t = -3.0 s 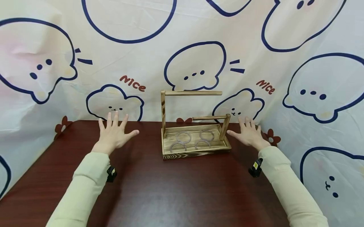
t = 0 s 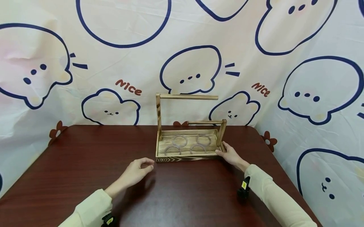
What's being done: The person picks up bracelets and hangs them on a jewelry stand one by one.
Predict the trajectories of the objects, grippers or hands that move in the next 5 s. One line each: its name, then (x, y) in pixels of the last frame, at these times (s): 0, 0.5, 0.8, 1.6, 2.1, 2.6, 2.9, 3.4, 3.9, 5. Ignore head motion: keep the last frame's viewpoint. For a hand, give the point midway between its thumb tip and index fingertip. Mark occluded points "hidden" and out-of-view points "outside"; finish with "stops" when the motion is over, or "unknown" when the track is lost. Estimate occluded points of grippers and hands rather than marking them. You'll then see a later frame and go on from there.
wooden jewelry stand: (189, 139) (189, 139) (189, 139) (188, 140) (183, 143) (179, 147) (178, 149) (176, 152) stops
left hand: (150, 164) (153, 155) (155, 148) unknown
right hand: (216, 145) (216, 146) (214, 144) (213, 146) (209, 150) (206, 154) (205, 156) (204, 160) stops

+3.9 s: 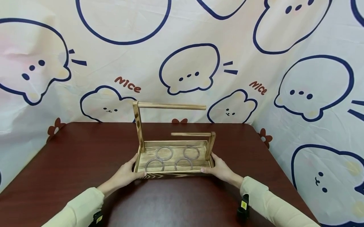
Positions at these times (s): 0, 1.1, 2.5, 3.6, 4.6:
left hand: (138, 162) (142, 158) (190, 153) (195, 155) (197, 155)

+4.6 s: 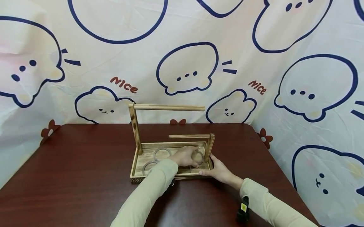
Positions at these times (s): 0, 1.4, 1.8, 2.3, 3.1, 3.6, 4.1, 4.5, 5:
translucent lilac bracelet: (197, 157) (193, 160) (189, 161) (183, 161) (168, 156) (162, 147) (167, 139) (175, 136) (183, 134)
left hand: (196, 157) (194, 160) (192, 161) (183, 160) (165, 155) (161, 146) (166, 139) (173, 136) (181, 134)

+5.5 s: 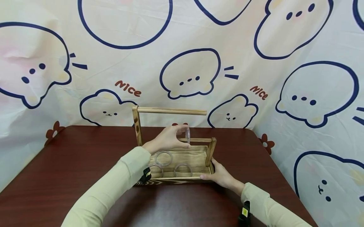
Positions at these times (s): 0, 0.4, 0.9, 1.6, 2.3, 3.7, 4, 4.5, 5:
translucent lilac bracelet: (188, 136) (192, 137) (197, 137) (201, 140) (201, 143) stops
left hand: (187, 136) (191, 136) (195, 136) (200, 140) (200, 144) (190, 128) (181, 127) (169, 130) (165, 142)

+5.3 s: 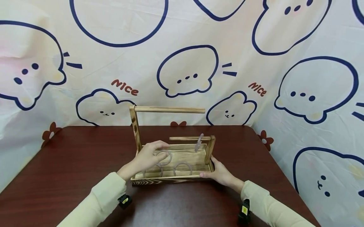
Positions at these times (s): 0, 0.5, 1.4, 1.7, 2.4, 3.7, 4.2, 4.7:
translucent lilac bracelet: (183, 169) (183, 169) (184, 167) (184, 166) (184, 164) (186, 163) (185, 162) (182, 161)
left hand: (167, 150) (174, 162) (180, 166) (180, 164) (180, 162) (185, 164) (185, 163) (183, 161)

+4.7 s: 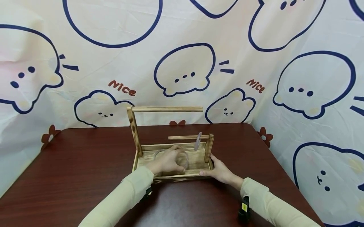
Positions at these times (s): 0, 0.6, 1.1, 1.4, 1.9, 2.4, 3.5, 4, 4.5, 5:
translucent lilac bracelet: (181, 160) (178, 159) (176, 159) (173, 158) (167, 152) (162, 146) (168, 138) (174, 137) (178, 137) (182, 138)
left hand: (182, 160) (179, 158) (175, 157) (171, 155) (165, 150) (160, 145) (167, 137) (172, 136) (176, 136) (180, 137)

